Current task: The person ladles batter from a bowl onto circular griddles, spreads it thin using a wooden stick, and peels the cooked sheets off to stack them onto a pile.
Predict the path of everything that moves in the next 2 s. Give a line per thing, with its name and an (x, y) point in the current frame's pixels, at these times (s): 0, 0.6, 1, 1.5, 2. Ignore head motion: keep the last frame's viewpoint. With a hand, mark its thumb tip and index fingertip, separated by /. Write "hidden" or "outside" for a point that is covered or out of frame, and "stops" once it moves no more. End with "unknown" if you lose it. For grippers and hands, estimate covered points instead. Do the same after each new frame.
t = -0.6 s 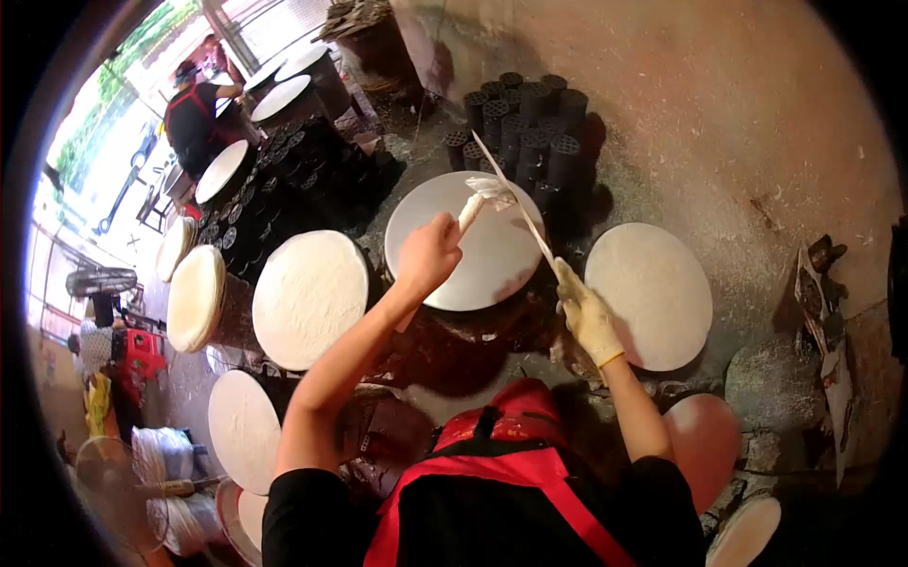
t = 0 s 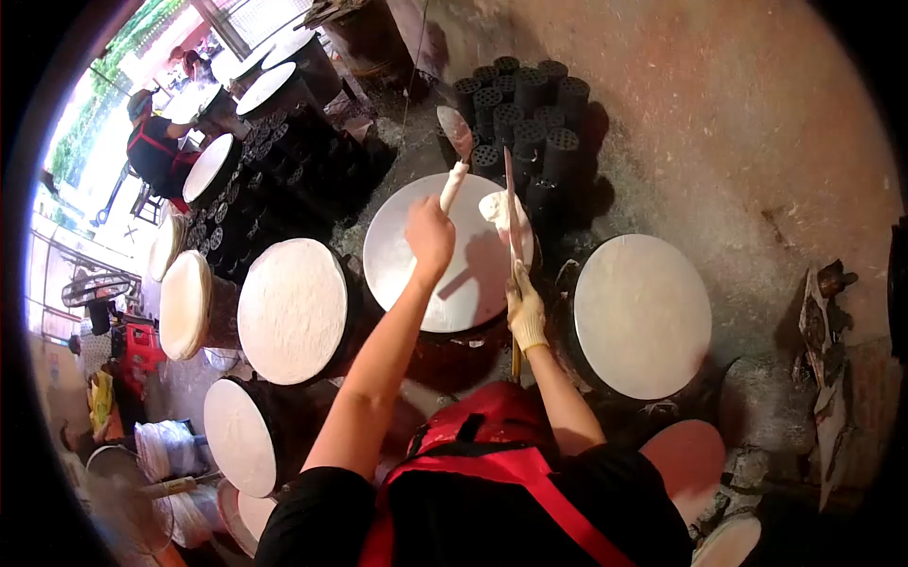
metal ladle with white handle: (450, 191) (331, 353) (328, 414) (362, 422) (395, 436)
long wooden spreading stick: (514, 255) (467, 244) (478, 273) (483, 270) (492, 267)
left hand: (442, 214)/(443, 214) (348, 363)/(351, 370) (345, 412)/(348, 420) (377, 413)/(381, 417) (408, 421)/(413, 420)
right hand: (512, 286)/(518, 268) (461, 262)/(464, 253) (475, 296)/(483, 283) (490, 286)/(483, 268) (509, 274)/(499, 266)

